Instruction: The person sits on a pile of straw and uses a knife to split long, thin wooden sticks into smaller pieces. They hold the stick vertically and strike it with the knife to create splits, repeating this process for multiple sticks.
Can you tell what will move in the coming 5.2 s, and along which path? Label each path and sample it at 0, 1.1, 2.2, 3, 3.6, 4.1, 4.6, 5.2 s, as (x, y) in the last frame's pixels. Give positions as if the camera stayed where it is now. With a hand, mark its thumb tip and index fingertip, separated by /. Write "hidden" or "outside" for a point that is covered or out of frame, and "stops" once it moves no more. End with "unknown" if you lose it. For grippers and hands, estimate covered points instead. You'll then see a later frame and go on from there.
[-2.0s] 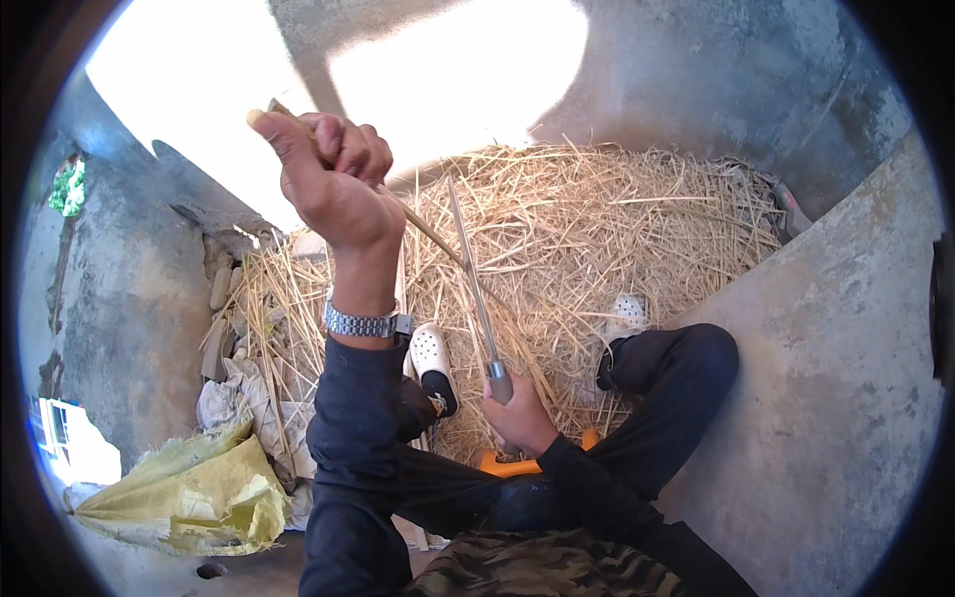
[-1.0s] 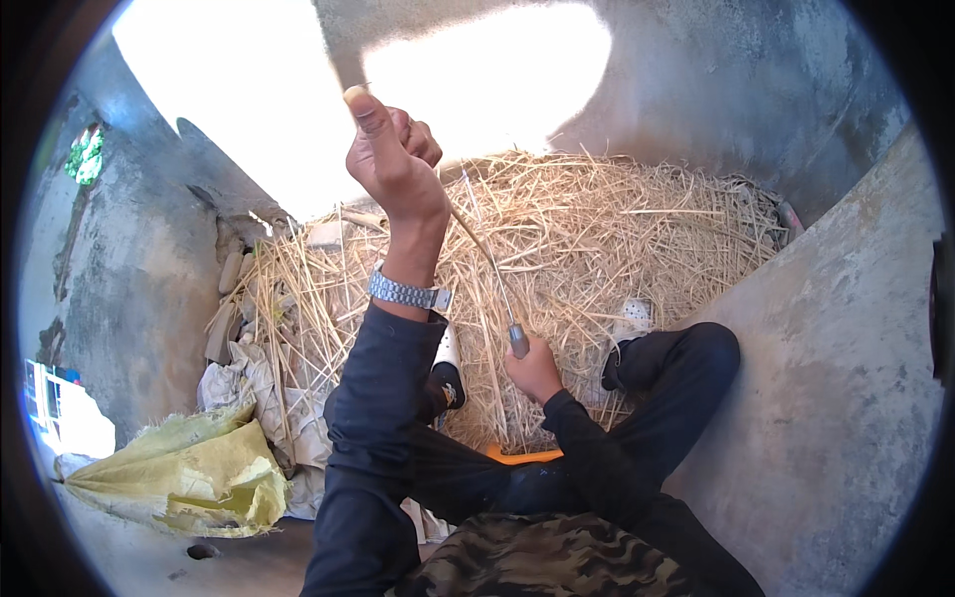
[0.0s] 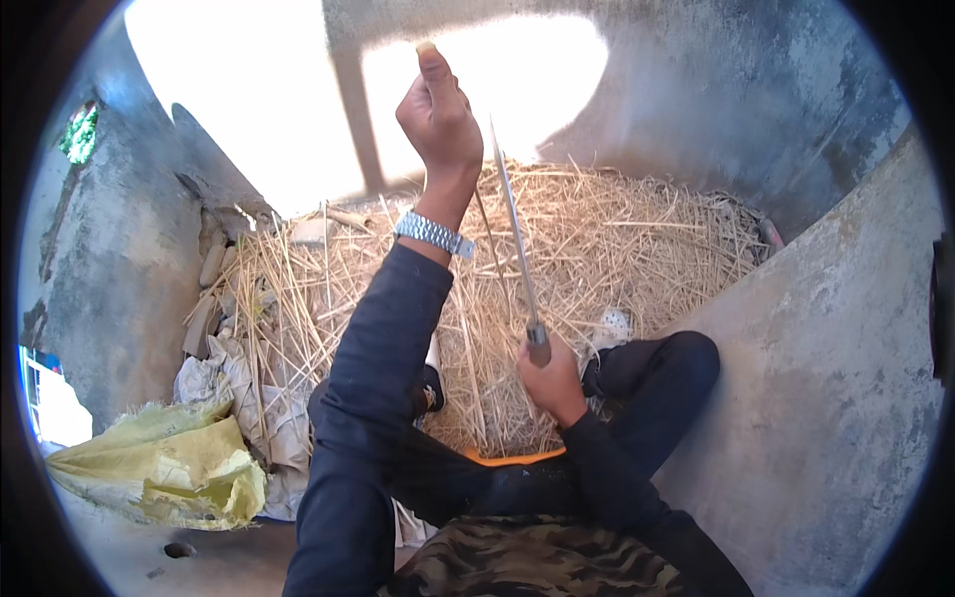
long thin bamboo strip: (486, 227) (449, 193) (432, 226) (435, 221) (455, 206) (456, 208) (469, 198) (463, 200)
long knife with grey handle: (522, 261) (475, 308) (517, 362) (443, 281) (445, 279) (466, 288) (494, 305) (522, 363)
left hand: (426, 53)/(448, 111) (306, 92)/(353, 120) (282, 109)/(328, 134) (287, 121)/(339, 158) (297, 105)/(356, 135) (312, 101)/(366, 138) (317, 93)/(370, 125) (309, 98)/(357, 132)
right hand: (523, 348)/(525, 351) (490, 363)/(491, 363) (514, 393)/(518, 396) (447, 357)/(453, 360) (466, 354)/(470, 359) (480, 361)/(484, 362) (498, 356)/(502, 359) (515, 390)/(517, 392)

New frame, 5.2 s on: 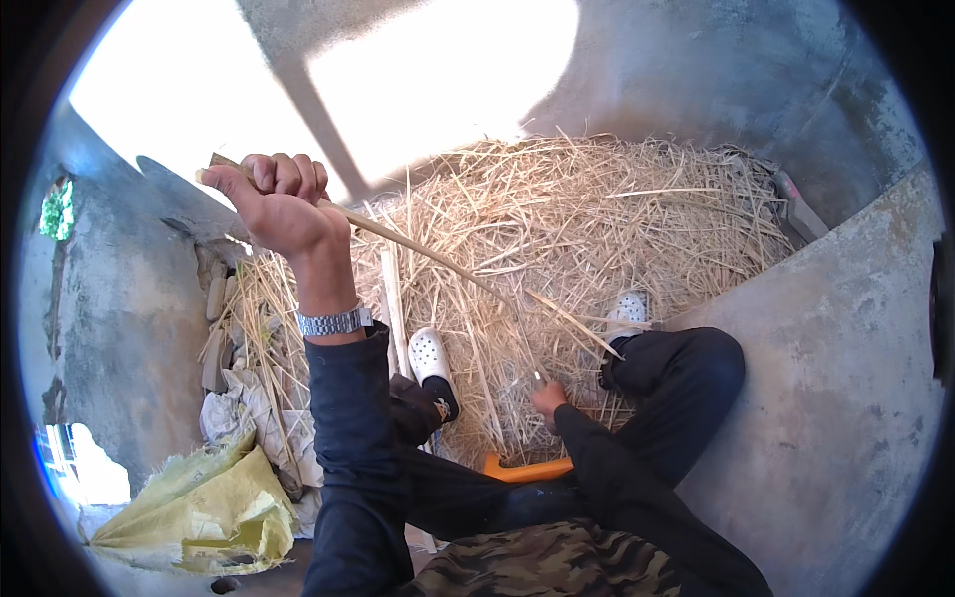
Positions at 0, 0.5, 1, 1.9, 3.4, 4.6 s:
long thin bamboo strip: (406, 243) (382, 279) (272, 334) (409, 293) (419, 322) (465, 351)
long knife with grey handle: (531, 363) (537, 370) (693, 395) hidden hidden hidden
blue utility knife: hidden hidden hidden hidden (666, 397) (477, 272)
left hand: (198, 182)/(263, 199) (174, 213)/(231, 226) (85, 502)/(104, 488) (159, 485)/(171, 480) (199, 499)/(222, 488) (471, 416)/(500, 413)
right hand: (527, 392)/(530, 393) (536, 398)/(541, 401) (671, 440)/(676, 431) (636, 490)/(650, 491) (659, 425)/(666, 423) (480, 300)/(470, 316)

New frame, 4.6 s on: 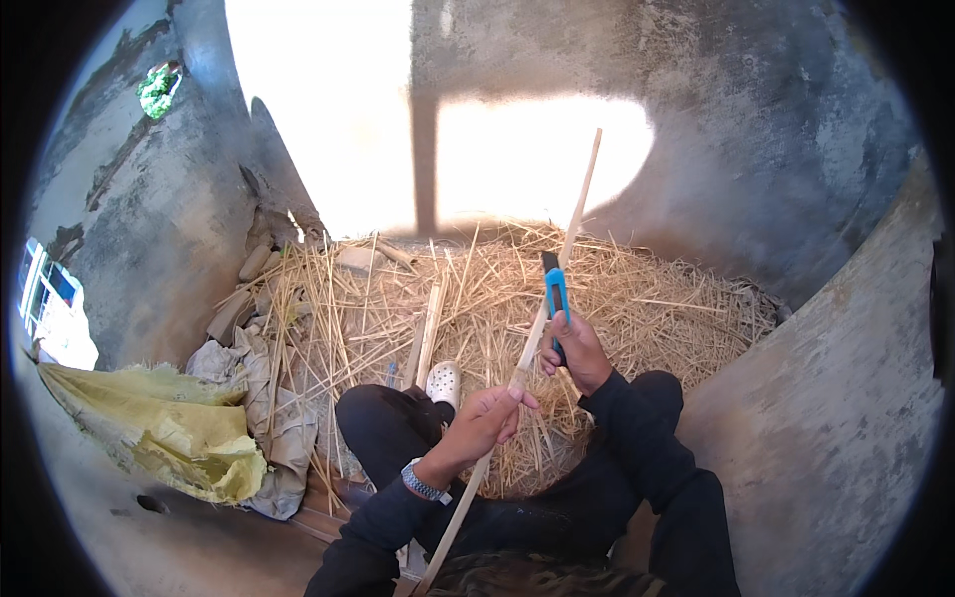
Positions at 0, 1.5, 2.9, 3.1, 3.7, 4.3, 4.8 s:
long thin bamboo strip: (530, 348) (535, 331) (520, 335) (525, 329) (537, 334) (563, 355) (530, 344)
blue utility knife: (557, 296) (554, 347) (568, 321) (537, 371) (542, 368) (611, 268) (579, 314)
left hand: (519, 397)/(536, 407) (524, 389)/(532, 378) (500, 415)/(506, 401) (502, 400)/(519, 391) (517, 405)/(530, 394) (534, 448)/(545, 430) (509, 422)/(515, 405)
right hand: (554, 313)/(537, 328) (538, 359)/(573, 357) (560, 324)/(593, 329) (526, 380)/(564, 370) (534, 367)/(568, 361) (602, 263)/(626, 284) (574, 317)/(601, 330)

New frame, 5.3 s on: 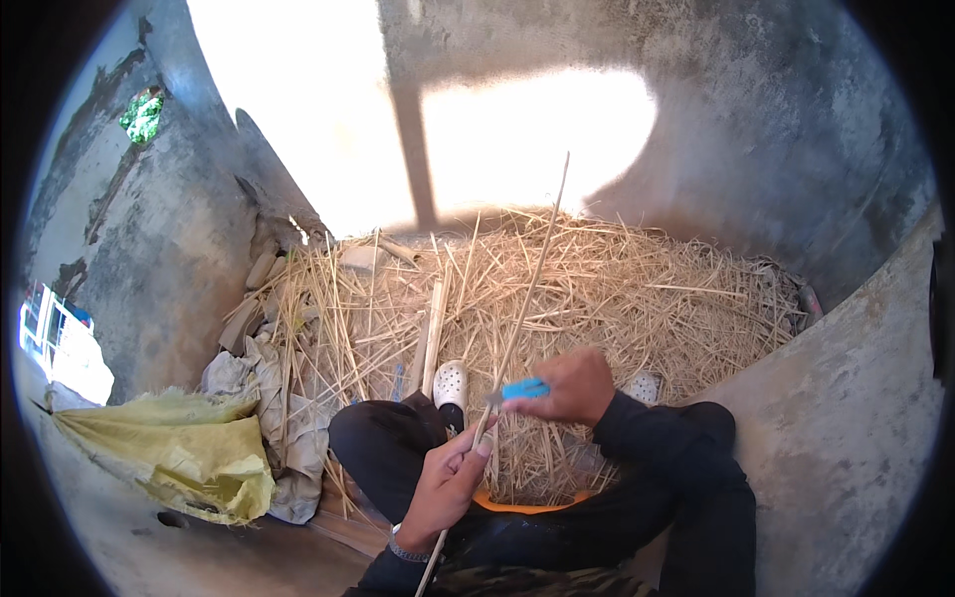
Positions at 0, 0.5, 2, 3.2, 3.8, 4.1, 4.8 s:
long thin bamboo strip: (510, 349) (514, 359) (514, 354) (515, 363) (536, 386) (573, 389) (516, 345)
blue utility knife: (524, 390) (547, 343) (616, 271) (533, 374) (604, 267) (655, 234) (558, 339)
left hand: (490, 444)/(495, 418) (496, 456)/(499, 425) (480, 456)/(497, 434) (492, 460)/(503, 436) (502, 492)/(505, 459) (517, 512)/(524, 485) (478, 441)/(503, 425)
right hand: (512, 395)/(556, 385) (533, 350)/(570, 350) (599, 270)/(629, 300) (522, 374)/(565, 368) (579, 278)/(613, 299) (636, 228)/(663, 258) (549, 343)/(589, 346)

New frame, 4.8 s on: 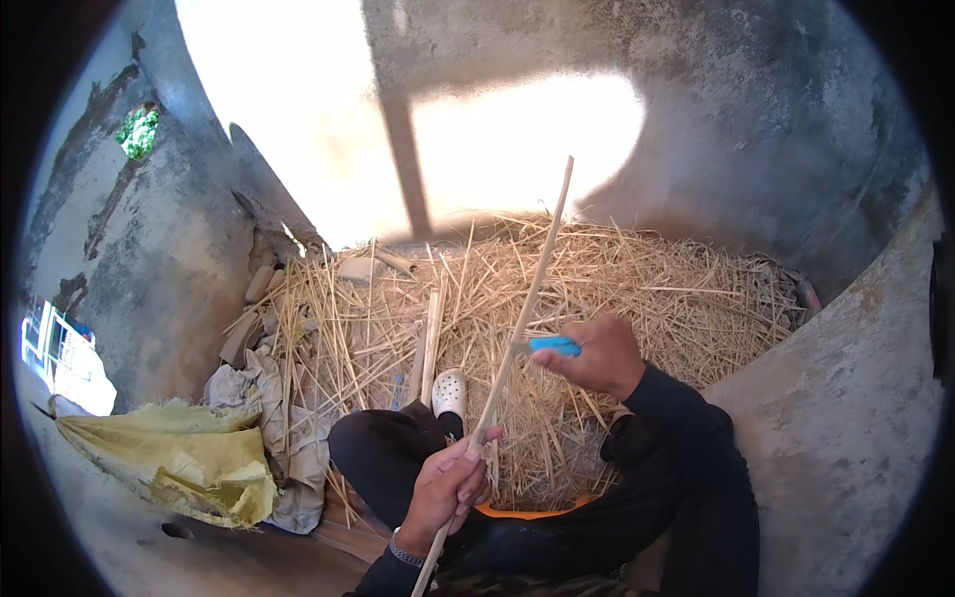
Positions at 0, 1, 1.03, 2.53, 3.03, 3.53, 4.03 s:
long thin bamboo strip: (510, 354) (510, 359) (512, 358) (504, 363) (529, 380) (507, 387) (495, 370)
blue utility knife: (552, 346) (516, 405) (518, 403) (512, 411) (592, 285) (663, 253) (513, 395)
left hand: (474, 449)/(499, 432) (488, 454)/(495, 426) (488, 455)/(495, 427) (478, 461)/(479, 429) (489, 495)/(488, 461) (478, 484)/(487, 457) (476, 470)/(477, 438)
right hand: (543, 351)/(585, 353) (502, 410)/(547, 396) (503, 411)/(548, 395) (496, 426)/(547, 406) (574, 287)/(609, 309) (638, 239)/(662, 278) (500, 407)/(547, 393)

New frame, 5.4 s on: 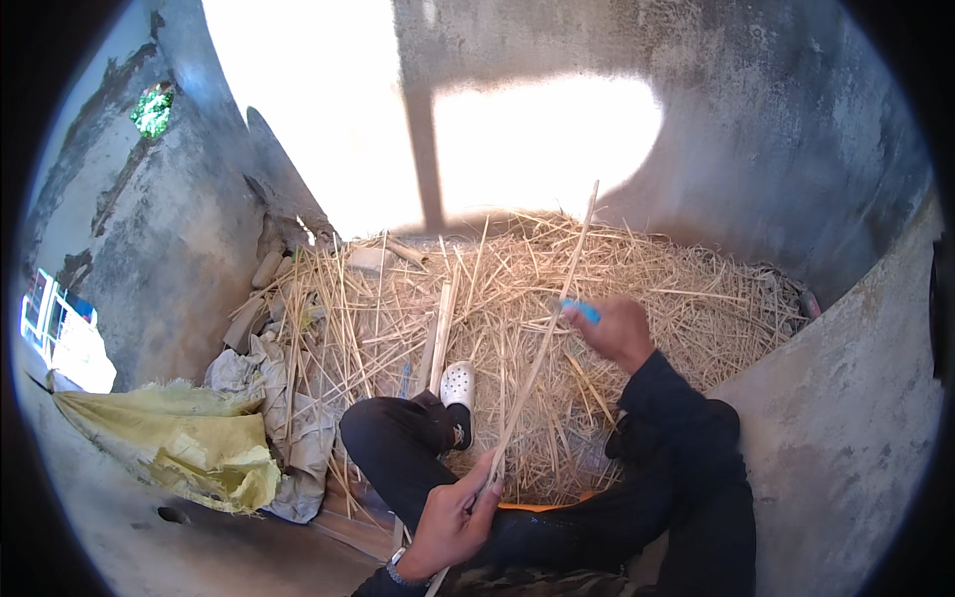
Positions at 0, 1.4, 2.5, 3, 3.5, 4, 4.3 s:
long thin bamboo strip: (533, 373) (534, 349) (577, 384) (542, 341) (529, 343) (533, 357) (547, 360)
blue utility knife: (582, 310) (535, 404) (648, 243) (612, 290) (539, 392) (572, 328) (601, 288)
left hand: (498, 489)/(495, 455) (497, 454)/(513, 430) (526, 501)/(539, 473) (496, 448)/(521, 453) (490, 436)/(502, 463) (491, 449)/(501, 477) (499, 460)/(508, 488)
right hand: (569, 311)/(598, 329) (525, 402)/(569, 386) (629, 238)/(654, 267) (597, 295)/(625, 317) (524, 395)/(570, 382) (549, 344)/(586, 345) (580, 298)/(618, 300)

